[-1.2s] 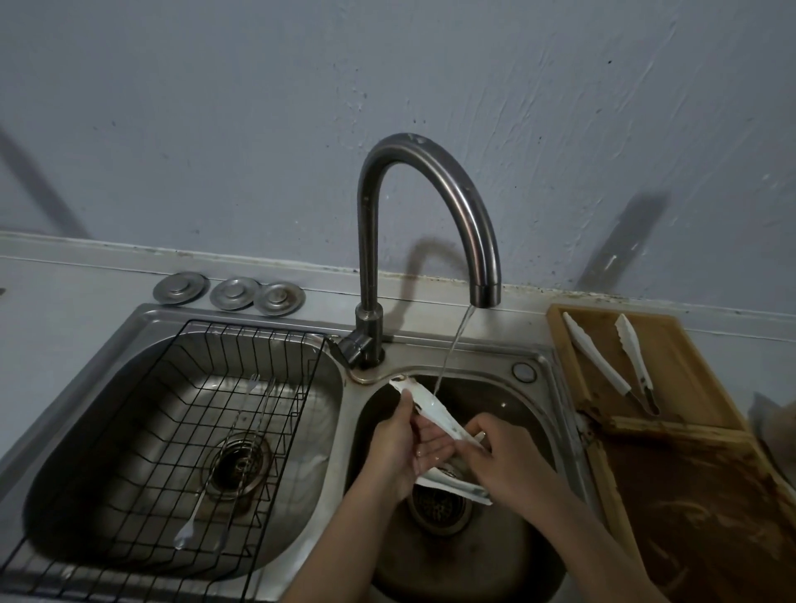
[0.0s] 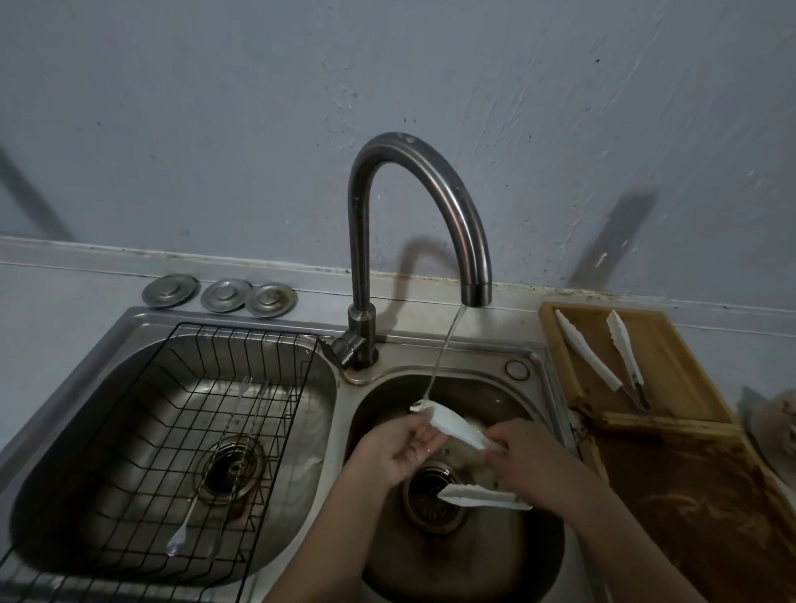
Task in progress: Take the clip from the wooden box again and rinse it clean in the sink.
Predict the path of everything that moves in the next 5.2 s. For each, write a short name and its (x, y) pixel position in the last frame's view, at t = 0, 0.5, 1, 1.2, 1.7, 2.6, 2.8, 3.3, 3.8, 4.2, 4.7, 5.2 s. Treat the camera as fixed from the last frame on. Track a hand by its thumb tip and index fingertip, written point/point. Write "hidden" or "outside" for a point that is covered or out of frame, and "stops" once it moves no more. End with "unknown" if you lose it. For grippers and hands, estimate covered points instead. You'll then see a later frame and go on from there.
white plastic tongs (clip): (475, 460) (427, 394) (418, 400) (418, 403) (456, 425) (470, 429) (470, 433) (480, 421) (487, 430) (486, 419) (444, 417) (441, 413)
left hand: (436, 415)/(441, 417) (410, 385)/(422, 389) (414, 397)/(425, 396) (408, 399)/(418, 398) (421, 397)/(453, 420) (425, 406)/(445, 412) (427, 405)/(444, 410) (410, 392)/(431, 390) (422, 420)/(430, 408) (454, 421)/(430, 382) (404, 358)/(426, 368) (398, 371)/(409, 368)
right hand: (477, 447)/(478, 462) (448, 396)/(450, 371) (427, 375)/(463, 394) (438, 373)/(452, 390) (489, 412)/(509, 451) (509, 421)/(523, 458) (496, 438)/(510, 461) (473, 443)/(498, 423) (491, 475)/(520, 464) (499, 459)/(519, 448) (454, 453)/(467, 443) (460, 442)/(466, 433)

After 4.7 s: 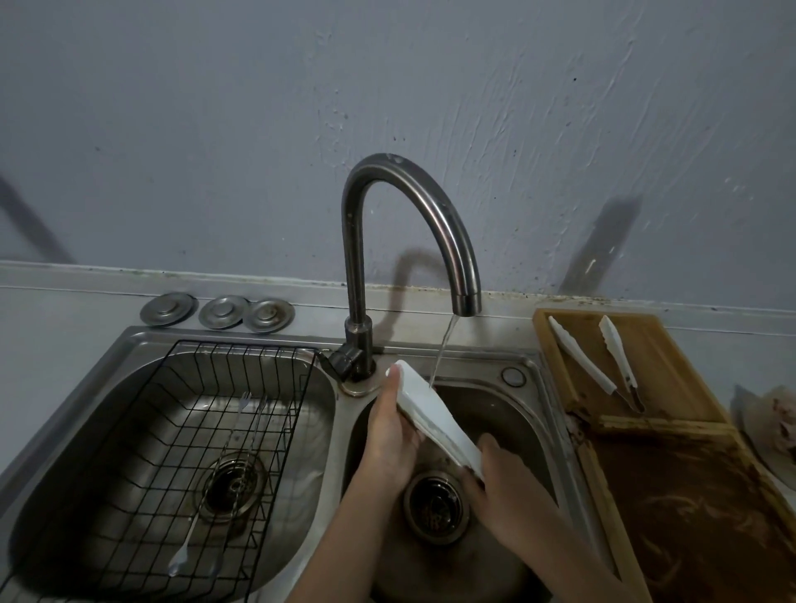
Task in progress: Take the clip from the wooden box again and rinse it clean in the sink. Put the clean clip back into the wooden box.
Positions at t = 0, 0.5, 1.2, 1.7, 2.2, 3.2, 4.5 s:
white plastic tongs (clip): (442, 425) (439, 422) (421, 408) (439, 429) (436, 404) (444, 454) (639, 359)
left hand: (400, 368)/(422, 378) (395, 382)/(406, 378) (412, 416)/(430, 408) (393, 383)/(396, 382) (334, 353)/(331, 372) (339, 346)/(327, 344) (558, 405)/(577, 374)
right hand: (453, 462)/(466, 451) (459, 450)/(464, 441) (406, 358)/(413, 365) (448, 407)/(453, 445) (449, 388)/(448, 442) (447, 445)/(460, 442) (635, 369)/(655, 359)

